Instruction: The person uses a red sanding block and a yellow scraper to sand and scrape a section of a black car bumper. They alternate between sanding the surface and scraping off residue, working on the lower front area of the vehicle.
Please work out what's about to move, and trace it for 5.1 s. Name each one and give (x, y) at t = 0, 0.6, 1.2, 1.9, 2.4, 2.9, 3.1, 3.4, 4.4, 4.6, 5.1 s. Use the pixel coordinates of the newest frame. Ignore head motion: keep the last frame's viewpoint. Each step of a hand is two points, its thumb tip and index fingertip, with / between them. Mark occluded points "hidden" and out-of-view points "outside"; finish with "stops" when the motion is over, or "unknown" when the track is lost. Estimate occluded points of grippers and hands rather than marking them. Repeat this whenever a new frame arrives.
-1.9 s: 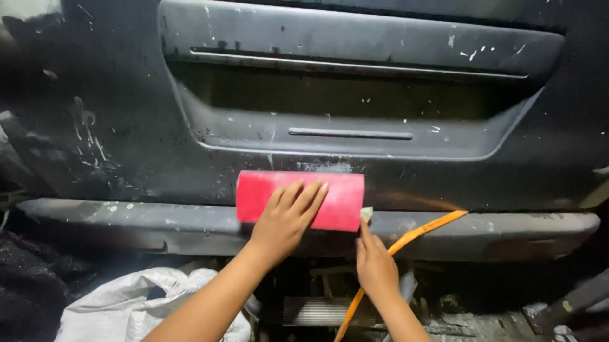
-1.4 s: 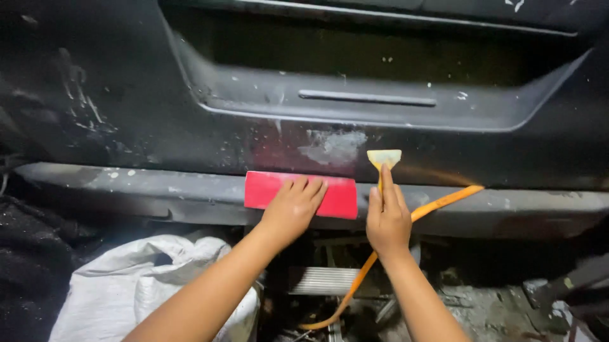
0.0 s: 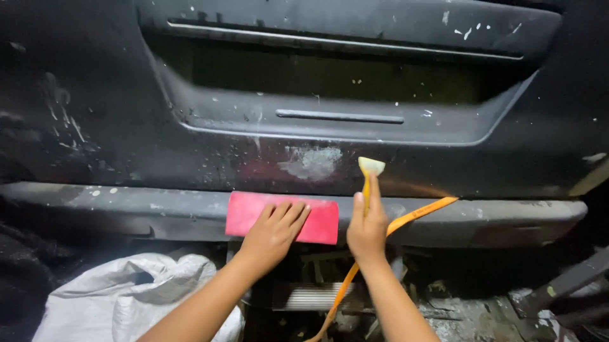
red rectangular sanding block: (283, 218) (238, 275) (247, 206) (260, 219) (264, 194) (300, 189) (270, 221) (226, 242) (302, 176) (301, 182) (244, 255)
yellow plastic scraper: (368, 181) (310, 192) (314, 212) (333, 169) (328, 220) (374, 223) (358, 189) (306, 174) (352, 250) (383, 243) (328, 173)
left hand: (293, 226)/(307, 211) (234, 289)/(258, 258) (246, 221)/(263, 192) (267, 228)/(285, 209) (265, 208)/(282, 179) (305, 200)/(322, 178) (275, 230)/(292, 209) (228, 259)/(247, 226) (310, 187)/(327, 163) (306, 194)/(327, 172) (247, 269)/(267, 240)
right hand: (360, 196)/(372, 175) (305, 211)/(312, 185) (307, 232)/(311, 205) (326, 188)/(333, 163) (322, 238)/(324, 208) (367, 238)/(376, 218) (348, 208)/(360, 185) (292, 194)/(308, 168) (347, 261)/(352, 243) (377, 259)/(387, 240) (316, 194)/(325, 168)

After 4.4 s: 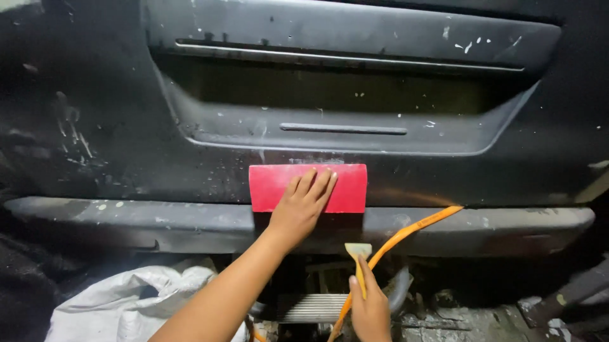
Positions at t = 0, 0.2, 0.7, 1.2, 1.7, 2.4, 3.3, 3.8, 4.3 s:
red rectangular sanding block: (308, 188) (308, 195) (250, 268) (241, 259) (324, 183) (262, 266) (220, 235) (303, 193) (224, 283)
yellow plastic scraper: (359, 263) (390, 256) (334, 185) (337, 183) (362, 264) (340, 183) (303, 229) (349, 290) (316, 304)
left hand: (316, 200)/(334, 176) (312, 207)/(333, 184) (253, 283)/(273, 253) (241, 273)/(262, 242) (337, 198)/(352, 174) (263, 281)/(285, 253) (219, 258)/(233, 218) (308, 208)/(326, 183) (231, 301)/(236, 293)
right hand: (354, 275)/(359, 256) (385, 273)/(394, 253) (323, 206)/(331, 181) (325, 206)/(336, 180) (356, 276)/(362, 257) (331, 202)/(340, 178) (297, 250)/(302, 224) (341, 301)/(349, 285) (321, 321)/(316, 317)

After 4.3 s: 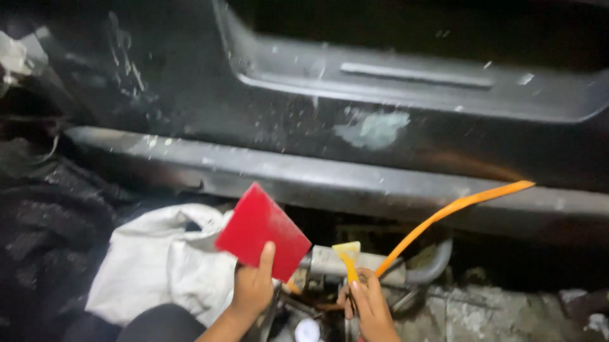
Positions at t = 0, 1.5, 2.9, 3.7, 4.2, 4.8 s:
red rectangular sanding block: (263, 233) (271, 241) (280, 247) (327, 286) (281, 244) (320, 270)
yellow plastic scraper: (350, 264) (331, 296) (329, 309) (367, 266) (327, 304) (351, 274)
left hand: (270, 250)/(274, 243) (271, 250)/(278, 247) (284, 254)/(291, 250) (317, 304)/(324, 292) (279, 243)/(283, 235) (310, 288)/(319, 277)
right hand: (355, 281)/(349, 276) (349, 323)/(336, 293) (337, 320)/(330, 310) (377, 282)/(371, 267) (334, 311)/(326, 301) (362, 283)/(351, 274)

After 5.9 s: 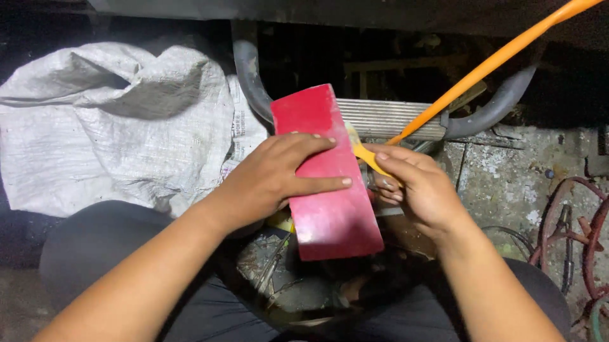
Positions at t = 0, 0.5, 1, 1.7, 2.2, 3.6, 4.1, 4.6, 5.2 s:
red rectangular sanding block: (325, 173) (300, 144) (309, 125) (259, 96) (312, 150) (325, 157) (315, 165) (280, 115) (319, 169)
yellow plastic scraper: (366, 155) (434, 111) (404, 154) (359, 158) (357, 154) (375, 141) (343, 155) (343, 160) (395, 123)
left hand: (317, 188)/(346, 181) (292, 150)/(332, 157) (273, 120)/(238, 73) (278, 115)/(284, 113) (318, 169)/(323, 172) (318, 179)/(313, 185) (318, 170)/(323, 178) (300, 149)/(296, 141) (317, 179)/(309, 188)
right hand: (379, 156)/(359, 145) (430, 137)/(417, 145) (350, 174)/(387, 186) (366, 163)/(364, 191) (353, 160)/(352, 165) (392, 153)/(377, 147) (359, 180)/(349, 151) (359, 164)/(345, 157) (407, 148)/(398, 119)

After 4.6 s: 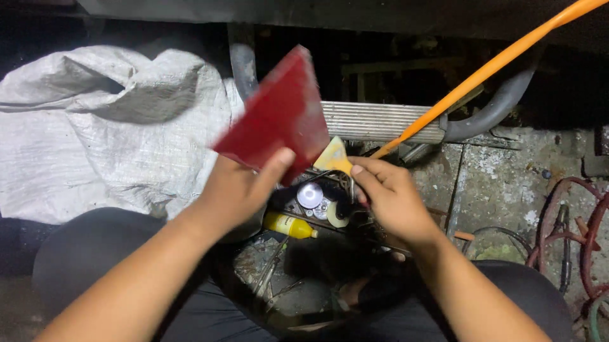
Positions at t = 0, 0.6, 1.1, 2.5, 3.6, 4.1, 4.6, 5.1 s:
red rectangular sanding block: (279, 119) (318, 173) (224, 85) (339, 199) (308, 149) (315, 160) (213, 83) (337, 205)
yellow plastic scraper: (343, 163) (395, 127) (345, 177) (404, 124) (360, 152) (356, 141) (369, 152) (380, 135)
left hand: (299, 154)/(295, 145) (317, 183)/(308, 192) (247, 119)/(254, 115) (331, 212)/(335, 213) (318, 175)/(323, 170) (317, 171)/(324, 187) (251, 127)/(251, 117) (336, 221)/(327, 218)
right hand: (358, 167)/(344, 160) (408, 153)/(399, 123) (359, 191)/(351, 183) (415, 139)/(413, 128) (374, 160)/(362, 149) (374, 167)/(366, 140) (382, 157)/(373, 152) (395, 148)/(379, 136)

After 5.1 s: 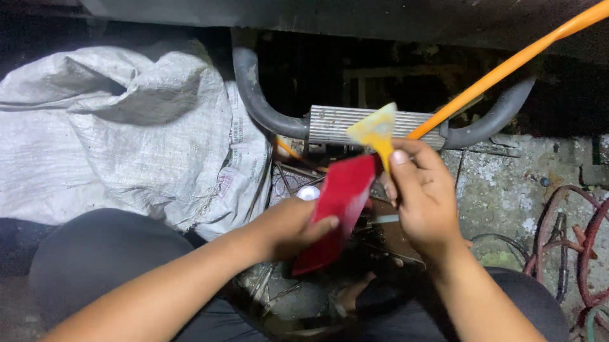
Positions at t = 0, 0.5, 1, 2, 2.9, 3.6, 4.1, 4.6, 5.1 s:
red rectangular sanding block: (338, 211) (297, 155) (309, 144) (249, 108) (299, 143) (325, 161) (315, 172) (244, 100) (316, 180)
yellow plastic scraper: (383, 143) (338, 164) (353, 172) (345, 185) (342, 158) (371, 162) (359, 148) (348, 177) (405, 136)
left hand: (337, 228)/(327, 224) (305, 159)/(309, 166) (320, 178)/(310, 178) (280, 147)/(274, 143) (308, 167)/(309, 178) (299, 198)/(326, 149) (314, 183)/(313, 190) (270, 141)/(269, 127) (309, 194)/(303, 200)
right hand: (397, 156)/(381, 143) (351, 187)/(337, 161) (364, 178)/(352, 172) (356, 195)/(354, 194) (357, 184)/(347, 157) (386, 176)/(370, 153) (377, 178)/(370, 146) (362, 187)/(354, 175) (419, 160)/(410, 130)

